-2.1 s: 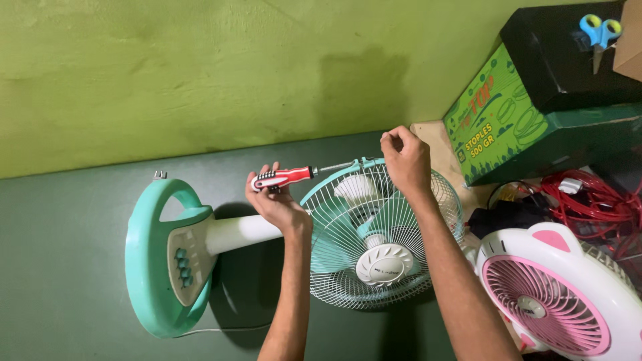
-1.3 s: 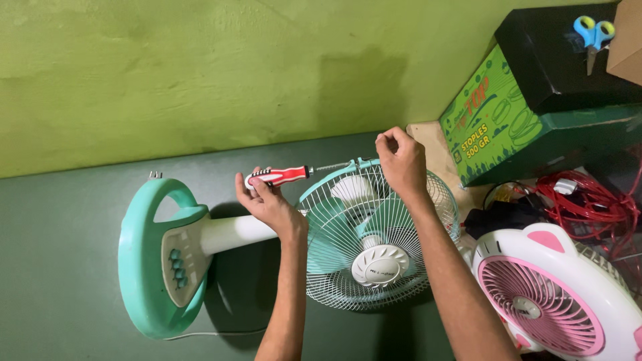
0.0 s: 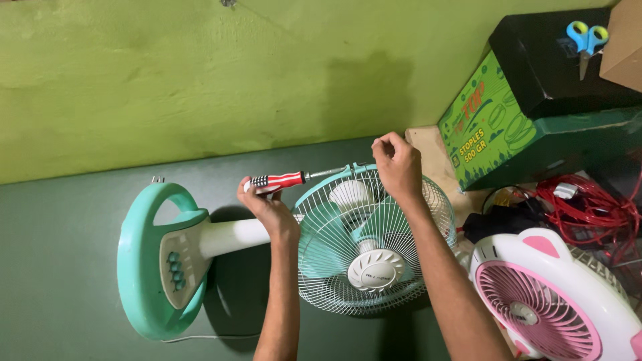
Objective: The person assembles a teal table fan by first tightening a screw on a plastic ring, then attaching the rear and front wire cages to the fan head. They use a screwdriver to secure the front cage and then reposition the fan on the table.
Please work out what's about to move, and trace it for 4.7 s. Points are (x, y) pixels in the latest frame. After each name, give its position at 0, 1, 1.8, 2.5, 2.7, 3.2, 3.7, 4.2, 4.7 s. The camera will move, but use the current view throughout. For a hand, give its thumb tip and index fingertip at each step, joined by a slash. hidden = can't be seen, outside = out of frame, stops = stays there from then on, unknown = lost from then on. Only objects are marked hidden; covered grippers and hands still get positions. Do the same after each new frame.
teal table fan: (316, 228) (324, 224) (326, 225) (328, 224) (328, 224) (330, 225) (327, 223) stops
left hand: (247, 184)/(248, 177) (250, 185)/(252, 178) (266, 178)/(248, 177) (248, 184)/(243, 173) (255, 176)/(249, 172) (258, 183)/(249, 180) (248, 185)/(249, 181) stops
right hand: (376, 140)/(378, 147) (384, 145)/(378, 151) (386, 147)/(384, 153) (387, 144)/(387, 151) stops

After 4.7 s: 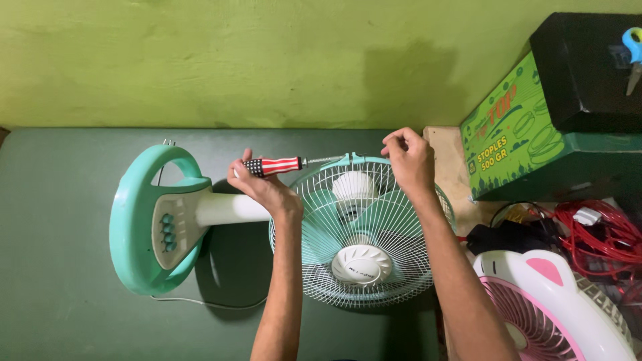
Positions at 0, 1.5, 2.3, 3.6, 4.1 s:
left hand: (240, 165)/(238, 159) (249, 160)/(237, 157) (240, 159)/(239, 155) (252, 159)/(236, 152) (247, 162)/(238, 153)

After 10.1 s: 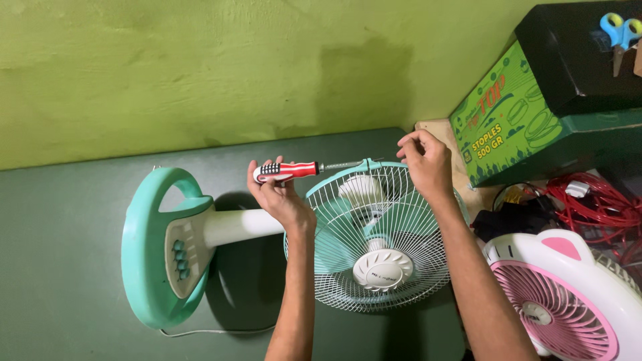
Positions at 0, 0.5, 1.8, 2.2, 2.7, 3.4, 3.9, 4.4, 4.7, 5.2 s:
teal table fan: (324, 220) (323, 221) (324, 221) (325, 221) (326, 221) (325, 223) (327, 222) (328, 223) (333, 223) (341, 221)
left hand: (263, 175)/(254, 164) (263, 171)/(255, 161) (277, 169)/(279, 161) (274, 157)/(282, 171) (285, 168)/(280, 156) (272, 167)/(264, 152) (269, 170)/(262, 161) (269, 168)/(257, 154) (269, 166)/(271, 160) (269, 169)/(269, 163)
right hand: (407, 140)/(401, 144) (407, 142)/(401, 144) (409, 145)/(404, 147) (408, 145)/(405, 149) (408, 147)/(404, 150) (408, 148)/(404, 151) (407, 149)/(405, 152) (406, 152)/(405, 155) stops

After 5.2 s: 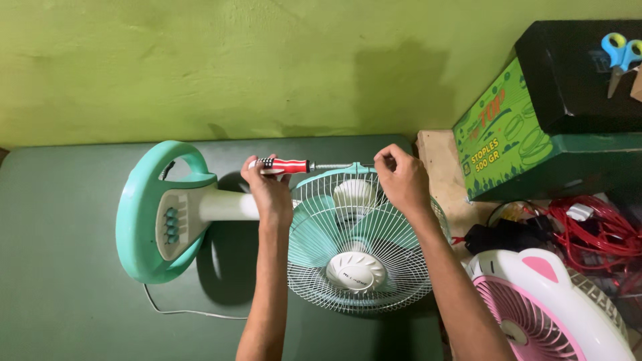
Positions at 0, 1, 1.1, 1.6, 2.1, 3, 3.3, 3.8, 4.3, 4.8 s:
left hand: (253, 160)/(256, 155) (262, 159)/(253, 150) (260, 161)/(253, 151) (263, 158)/(250, 157) (261, 168)/(245, 165) (262, 162)/(249, 159) stops
right hand: (378, 158)/(380, 159) (381, 159)/(381, 160) (381, 159)/(381, 160) (378, 158)/(380, 159) (372, 158)/(378, 162) (367, 160)/(377, 165) stops

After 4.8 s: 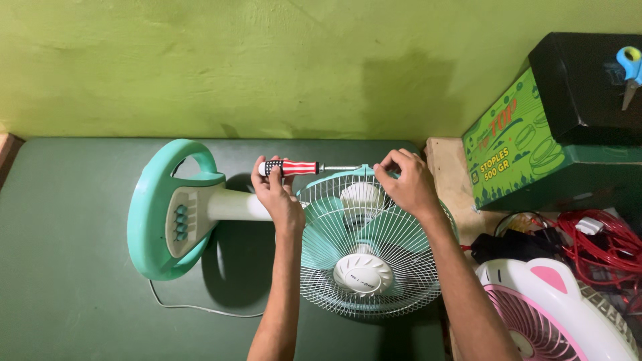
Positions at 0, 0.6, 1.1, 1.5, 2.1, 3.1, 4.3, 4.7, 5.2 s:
stars-and-stripes screwdriver: (309, 167) (309, 167) (311, 165) (283, 165) (202, 215) (39, 254) (70, 247) (75, 246) (60, 248)
teal table fan: (319, 217) (319, 216) (321, 214) (317, 213) (305, 213) (285, 222) stops
left hand: (273, 167)/(262, 158) (274, 168)/(263, 157) (277, 167)/(263, 153) (258, 169)/(242, 166) (177, 229)/(176, 230) (22, 281)/(31, 265) (72, 260)/(62, 250) (78, 261)/(65, 253) (70, 255)/(51, 241)
right hand: (377, 167)/(387, 171) (376, 167)/(386, 171) (379, 166)/(386, 169) (391, 158)/(390, 159) (264, 206)/(266, 203) (49, 255)/(53, 262) (106, 274)/(117, 249) (70, 235)/(78, 246) (150, 227)/(145, 239)

